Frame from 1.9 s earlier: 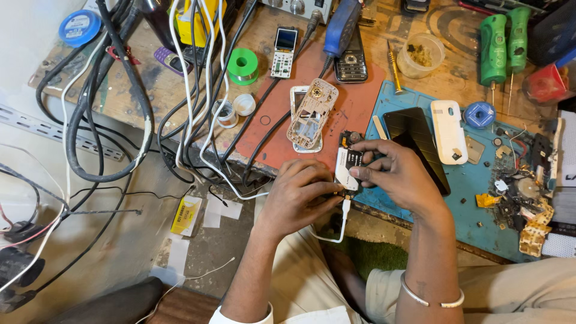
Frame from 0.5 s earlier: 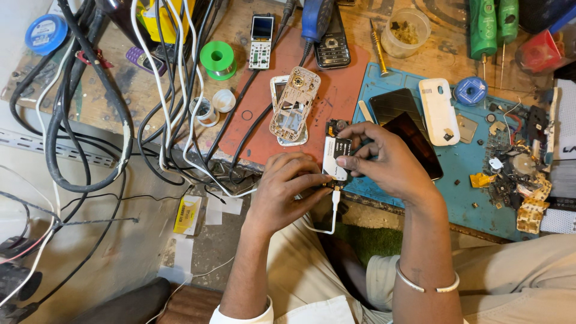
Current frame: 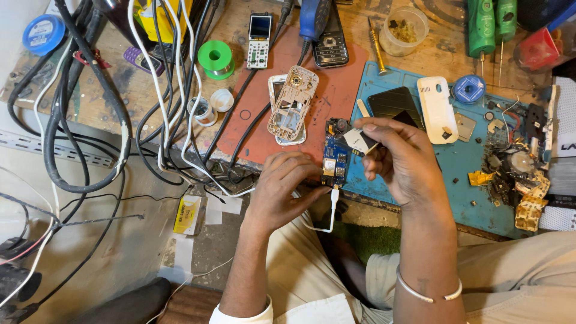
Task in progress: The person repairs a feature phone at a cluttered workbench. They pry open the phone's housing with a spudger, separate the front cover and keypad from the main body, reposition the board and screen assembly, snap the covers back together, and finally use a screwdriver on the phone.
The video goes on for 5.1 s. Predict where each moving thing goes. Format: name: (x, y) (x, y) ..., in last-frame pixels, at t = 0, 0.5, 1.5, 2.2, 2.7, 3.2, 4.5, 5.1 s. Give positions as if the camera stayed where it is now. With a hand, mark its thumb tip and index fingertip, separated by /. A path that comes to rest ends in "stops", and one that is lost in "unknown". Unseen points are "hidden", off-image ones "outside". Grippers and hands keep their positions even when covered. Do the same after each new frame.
white and black phone battery: (360, 140) (357, 88) (354, 98) stops
black phone battery: hidden hidden hidden hidden (338, 128) (335, 152) (339, 161) (337, 163)
left hand: (324, 190)/(318, 171) (325, 189)/(319, 174) (315, 199)/(309, 181) outside (328, 134)/(327, 111) (322, 177)/(333, 162) (325, 189)/(327, 167) (326, 188)/(325, 168)
right hand: (374, 128)/(361, 126) (367, 96)/(366, 81) (382, 104)/(390, 94) (386, 108)/(392, 97) (382, 129)/(362, 111) (351, 173)/(347, 153) (345, 163)/(338, 141) (343, 164)/(337, 142)

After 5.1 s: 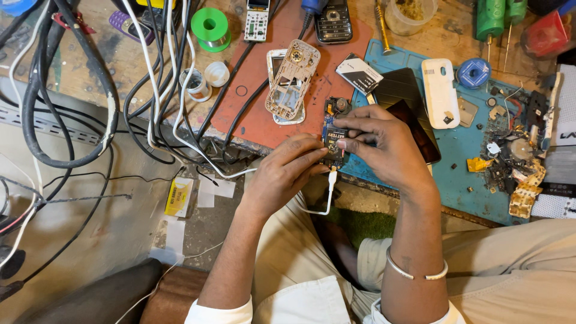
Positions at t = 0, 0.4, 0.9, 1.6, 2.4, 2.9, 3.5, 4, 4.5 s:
feature phone circuit board with screen: (336, 132) (336, 133) (336, 132) (334, 132) (324, 134) (323, 117) (338, 112) (344, 108) (360, 103)
black phone battery: (336, 146) (334, 146) (336, 144) (333, 144) (325, 145) (324, 120) (337, 119) (340, 116) (358, 107)
white USB charging cable: (328, 209) (328, 209) (328, 209) (328, 209) (328, 209) (327, 200) (328, 202) (265, 170) (259, 179)
left hand: (323, 170)/(323, 149) (322, 171)/(323, 151) (323, 170)/(323, 152) (302, 156)/(297, 155) (322, 144)/(320, 138) (318, 127)/(315, 114) (336, 139)/(323, 112) (335, 156)/(335, 114) (328, 150)/(332, 111)
right hand: (341, 147)/(336, 124) (339, 172)/(332, 130) (340, 170)/(340, 129) (338, 170)/(344, 128) (332, 175)/(338, 130) (341, 132)/(331, 125) (348, 129)/(343, 125) (352, 129)/(346, 124) (371, 125)/(346, 127)

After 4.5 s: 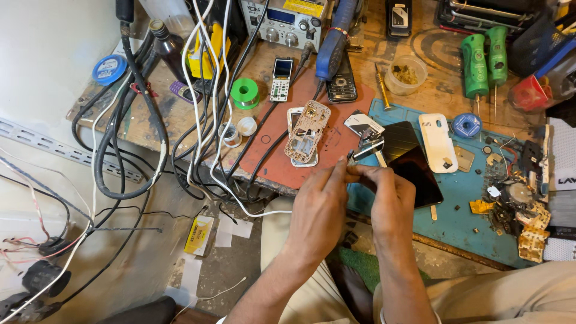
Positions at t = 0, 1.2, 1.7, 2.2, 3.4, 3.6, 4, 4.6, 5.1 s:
feature phone circuit board with screen: (364, 150) (329, 164) stops
white USB charging cable: (277, 212) (316, 244) (317, 241) (315, 241) (314, 244) stops
left hand: (337, 189)/(340, 157) (325, 183)/(326, 167) stops
right hand: (375, 169)/(354, 170) (335, 177)/(331, 168) (333, 180)/(329, 169) (330, 174)/(343, 137) (337, 190)/(342, 183) (340, 192)/(343, 184) (348, 171)/(355, 156) (342, 179)/(336, 169) (338, 181)/(332, 178)

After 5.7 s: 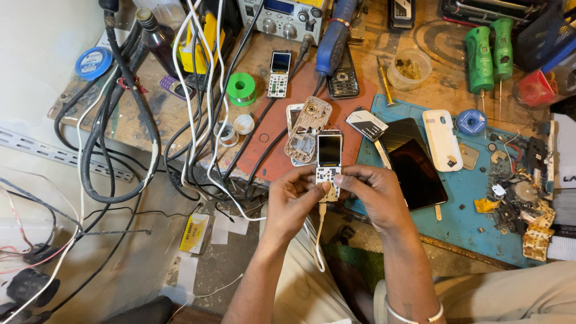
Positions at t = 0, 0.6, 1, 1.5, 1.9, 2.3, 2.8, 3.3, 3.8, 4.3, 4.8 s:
metal tweezers: (383, 155) hidden hidden hidden (383, 156) (371, 166) (390, 164) (386, 161) (386, 162) (381, 163) (375, 165)
right hand: (339, 180)/(334, 176) (341, 177)/(356, 142) (335, 179)/(354, 133) (373, 173)/(377, 169) (378, 170)/(390, 158) (368, 175)/(379, 159) (363, 167)/(377, 158) (362, 163)/(377, 155) (360, 167)/(376, 159) (354, 168)/(368, 161) (351, 168)/(364, 161)

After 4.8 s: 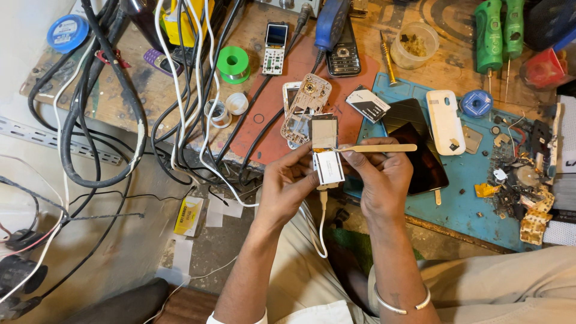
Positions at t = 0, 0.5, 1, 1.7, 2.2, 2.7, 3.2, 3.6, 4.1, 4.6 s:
metal tweezers: (376, 148) (376, 144) (376, 163) (377, 159) (368, 162) (368, 161) (371, 161) (368, 162) (369, 161) (373, 159)
white USB charging cable: (321, 237) (318, 239) (308, 248) (311, 245) stops
right hand: (350, 151)/(364, 144) (351, 149)/(364, 140) (341, 160)/(357, 156) (344, 160)/(356, 149) (335, 163)/(345, 154) (336, 160)/(346, 152) (338, 163)/(349, 154) (337, 163)/(346, 155) (340, 159)/(350, 152) (341, 159)/(351, 153)

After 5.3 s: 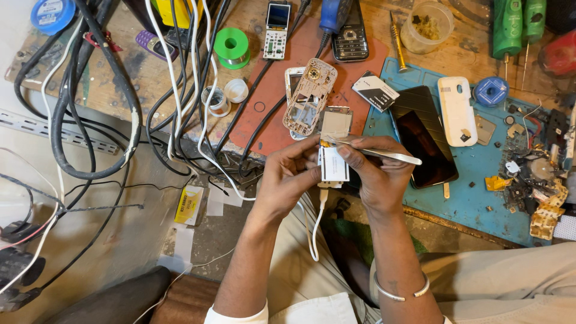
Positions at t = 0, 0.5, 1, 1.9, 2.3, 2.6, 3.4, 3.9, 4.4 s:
metal tweezers: (379, 152) (381, 147) (379, 153) (381, 153) (388, 146) (390, 145) (437, 150) (385, 161) hidden
right hand: (345, 151)/(357, 144) (351, 146)/(365, 138) (343, 155)/(353, 141) (348, 148)/(356, 141) (357, 141)/(365, 137) (360, 141)/(369, 135) (403, 142)/(401, 129) (352, 158)/(356, 143) (356, 144)/(366, 118)

